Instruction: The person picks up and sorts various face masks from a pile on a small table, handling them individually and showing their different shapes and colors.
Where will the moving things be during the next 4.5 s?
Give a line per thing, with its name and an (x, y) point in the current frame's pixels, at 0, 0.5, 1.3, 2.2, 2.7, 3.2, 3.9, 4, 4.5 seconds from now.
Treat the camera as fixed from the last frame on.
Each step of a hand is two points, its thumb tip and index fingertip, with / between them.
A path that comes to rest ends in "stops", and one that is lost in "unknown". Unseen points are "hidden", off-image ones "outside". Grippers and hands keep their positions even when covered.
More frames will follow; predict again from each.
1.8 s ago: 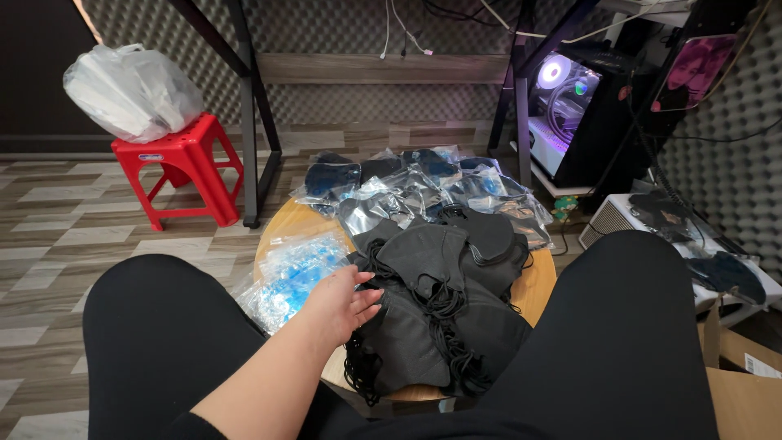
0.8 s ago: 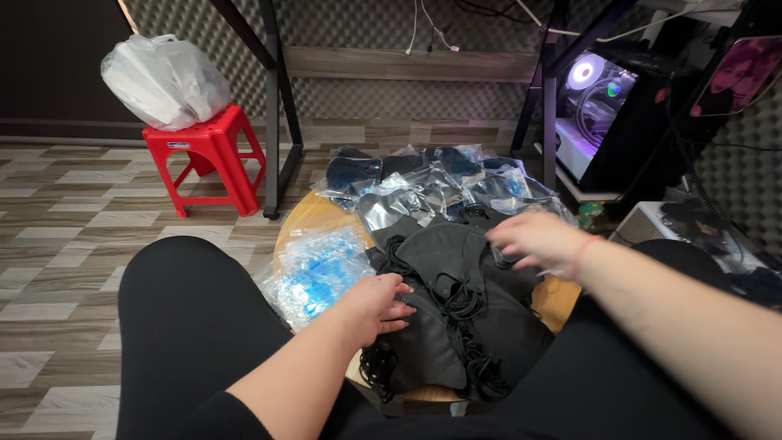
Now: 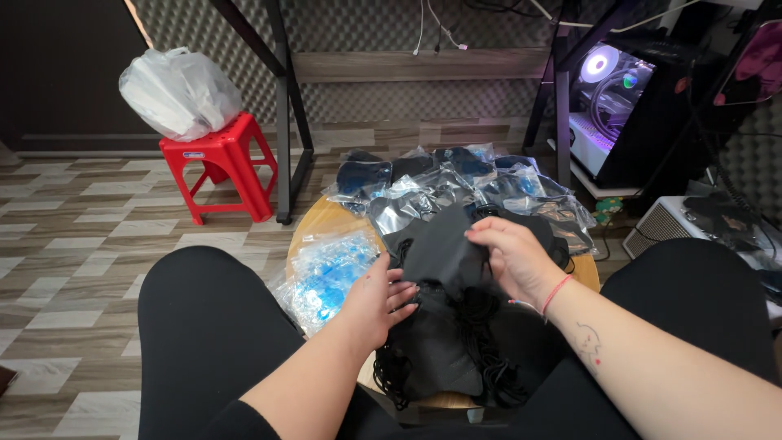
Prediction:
black face mask: (445, 249) (357, 244) (347, 251) (352, 248) (366, 228) (397, 242) hidden hidden hidden
stack of black face masks: (436, 350) (430, 350) (401, 336) (420, 324) (453, 339) stops
black face mask: hidden hidden hidden hidden (438, 300) (472, 235) (451, 267) (449, 272) (443, 283)
left hand: (384, 254)/(408, 274) (330, 243)/(341, 251) (317, 245)/(325, 260) (322, 247)/(335, 255) (365, 230)/(361, 230) (385, 245)/(392, 244) (439, 257)/(453, 270) (448, 263)/(457, 279) (446, 264)/(458, 281)
right hand: (466, 237)/(467, 233) (424, 327)/(440, 295) (394, 333)/(385, 284) (422, 316)/(434, 264) (450, 301)/(487, 266) (499, 214)/(497, 217) (453, 243)/(456, 231) (449, 247)/(452, 233) (442, 261)/(440, 242)

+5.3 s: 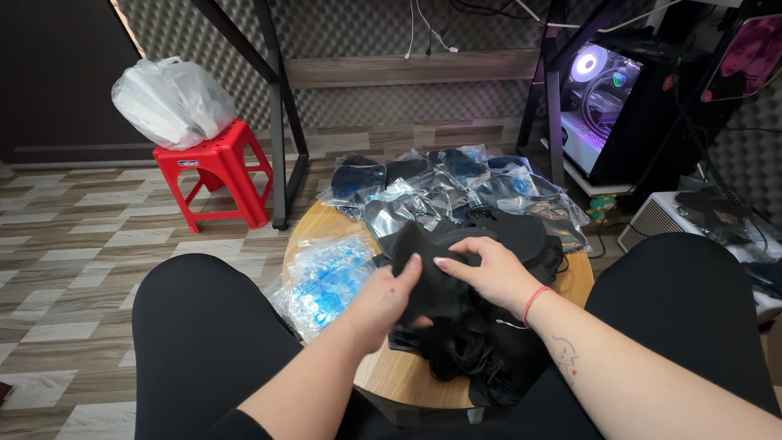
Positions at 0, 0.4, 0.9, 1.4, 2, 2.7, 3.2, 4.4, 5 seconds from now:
black face mask: (428, 276) (354, 249) (369, 250) (392, 252) hidden hidden hidden hidden hidden
black face mask: hidden (433, 306) (465, 250) (513, 202) (435, 275) (432, 279) (421, 278) (381, 258) (393, 258)
black face mask: hidden hidden hidden hidden hidden hidden hidden (459, 252) (476, 220)
left hand: (418, 249)/(417, 273) (337, 241)/(348, 263) (354, 241)/(357, 265) (349, 216)/(388, 254) (436, 238)/(436, 270) (435, 257)/(439, 277) (435, 271)/(435, 302) (350, 238)/(365, 274) (362, 227)/(377, 266)
right hand: (436, 261)/(447, 251) (440, 304)/(468, 287) (480, 224)/(486, 224) (533, 198)/(536, 196) (439, 243)/(441, 231) (435, 252)/(436, 239) (417, 267)/(406, 246) (474, 265)/(492, 265) (509, 211)/(512, 208)

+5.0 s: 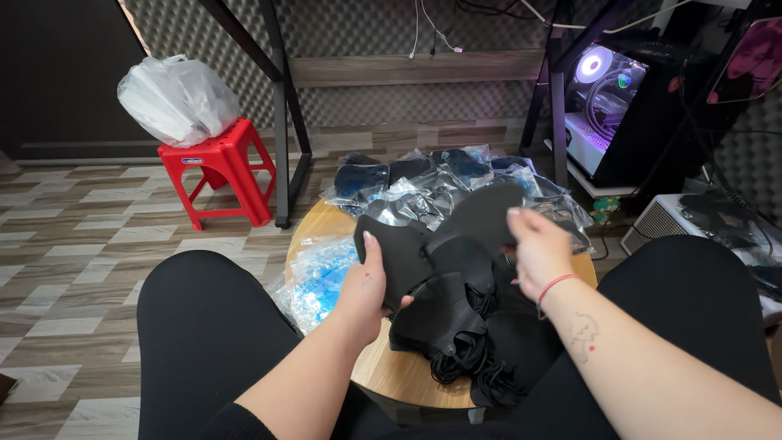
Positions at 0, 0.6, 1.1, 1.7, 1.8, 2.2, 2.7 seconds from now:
black face mask: (479, 220) (430, 275) (428, 277) (430, 277) (430, 276) (425, 276) (415, 275)
left hand: (366, 225)/(380, 264) (424, 237)/(428, 273) (435, 252)/(435, 275) (433, 254)/(436, 276) (433, 255)/(436, 277) (430, 260)/(436, 284) (426, 266)/(418, 300)
right hand: (512, 211)/(516, 208) (436, 248)/(439, 232) (434, 250)/(434, 234) (432, 251)/(431, 234) (432, 251)/(430, 234) (431, 251)/(431, 231) (420, 266)/(406, 248)

